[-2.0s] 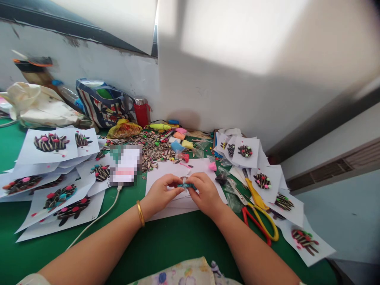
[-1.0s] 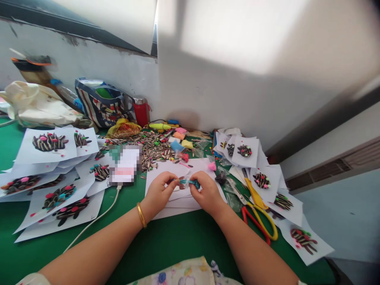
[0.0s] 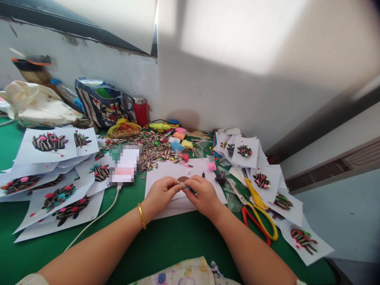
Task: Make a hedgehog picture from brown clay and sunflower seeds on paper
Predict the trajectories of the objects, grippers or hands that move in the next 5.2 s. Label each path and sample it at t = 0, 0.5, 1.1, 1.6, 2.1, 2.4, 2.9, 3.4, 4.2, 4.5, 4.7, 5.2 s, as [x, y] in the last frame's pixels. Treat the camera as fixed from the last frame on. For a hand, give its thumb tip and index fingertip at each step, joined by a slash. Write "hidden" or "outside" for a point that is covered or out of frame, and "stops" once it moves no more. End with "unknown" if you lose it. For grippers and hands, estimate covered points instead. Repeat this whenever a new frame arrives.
blue clay in clear plastic bag: [190, 189] [185, 184] [186, 181] [198, 178] [189, 179] [188, 181] [205, 166] stops
tiny piece of blue clay: hidden hidden hidden hidden hidden hidden hidden [176, 180] [182, 182] [186, 183] stops
left hand: [182, 185]/[181, 189] [183, 186]/[182, 184] [181, 181]/[180, 178] [174, 173]/[175, 173] [181, 180]/[179, 175] [180, 180]/[179, 183] [176, 174]/[175, 171] [179, 176]/[178, 171] [182, 184]/[179, 180] [176, 175]/[182, 179] [173, 174]/[181, 178] [166, 167]/[178, 172]
right hand: [184, 189]/[182, 188] [188, 187]/[182, 180] [188, 186]/[184, 181] [195, 178]/[192, 174] [193, 182]/[187, 176] [190, 185]/[184, 179] [204, 169]/[204, 159] [199, 173]/[196, 165] [182, 191]/[181, 189] [189, 187]/[189, 189] stops

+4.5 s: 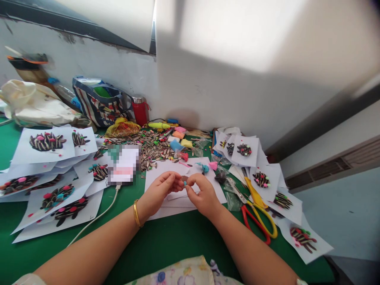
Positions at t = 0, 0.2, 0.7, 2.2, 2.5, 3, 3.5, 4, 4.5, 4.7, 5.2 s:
left hand: [176, 174]/[181, 178] [173, 174]/[181, 177] [165, 166]/[178, 171] [171, 170]/[172, 171] [171, 171]/[174, 170] [180, 182]/[178, 190] [166, 177]/[176, 171] [165, 182]/[176, 176] stops
right hand: [189, 186]/[188, 188] [189, 186]/[185, 184] [189, 186]/[186, 186] [195, 183]/[187, 176] [191, 181]/[186, 174] [178, 190]/[178, 184] [195, 177]/[192, 175] [191, 177]/[189, 177] [194, 185]/[186, 176] [195, 185]/[187, 181] [195, 184]/[186, 178]

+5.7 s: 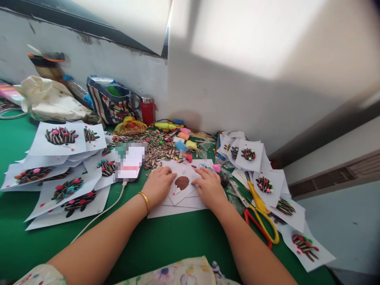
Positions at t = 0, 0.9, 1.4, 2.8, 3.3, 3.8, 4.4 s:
right hand: [200, 185]/[192, 184] [201, 184]/[194, 179] [200, 186]/[193, 179] [203, 186]/[195, 178] [204, 184]/[196, 182] [202, 183]/[194, 171] [202, 179]/[194, 176]

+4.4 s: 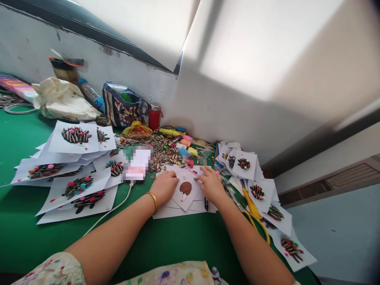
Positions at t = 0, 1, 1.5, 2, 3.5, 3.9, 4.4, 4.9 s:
pink plastic clay tool: [192, 170] [190, 165] [205, 178] [207, 182] [201, 180] [203, 183] [211, 179] [211, 179]
right hand: [204, 184]/[196, 180] [195, 166]/[194, 166] [208, 176]/[208, 173] [207, 183]/[205, 184] [201, 186]/[197, 186] [203, 191]/[199, 192] [210, 184]/[204, 180] [197, 182]/[196, 181]

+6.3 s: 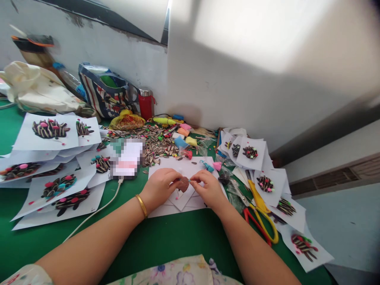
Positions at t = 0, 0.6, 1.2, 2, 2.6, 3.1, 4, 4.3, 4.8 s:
right hand: [191, 181]/[190, 182] [191, 185]/[191, 185] [197, 186]/[191, 183] [198, 186]/[192, 182] [187, 196]/[179, 192] [188, 195]/[179, 190] [198, 190]/[192, 181] stops

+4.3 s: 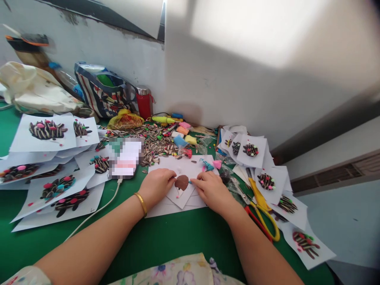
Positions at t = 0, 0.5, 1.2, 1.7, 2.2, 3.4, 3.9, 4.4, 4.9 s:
left hand: [174, 179]/[174, 180] [174, 179]/[175, 180] [174, 179]/[174, 180] [174, 178]/[174, 180] [174, 178]/[174, 179] [174, 178]/[177, 177] [183, 186]/[190, 172] [174, 176]/[176, 174] [174, 177]/[177, 175]
right hand: [197, 186]/[191, 182] [197, 187]/[189, 181] [199, 188]/[190, 183] [199, 186]/[190, 179] [197, 185]/[188, 179] [195, 185]/[188, 178] [186, 187]/[185, 186] stops

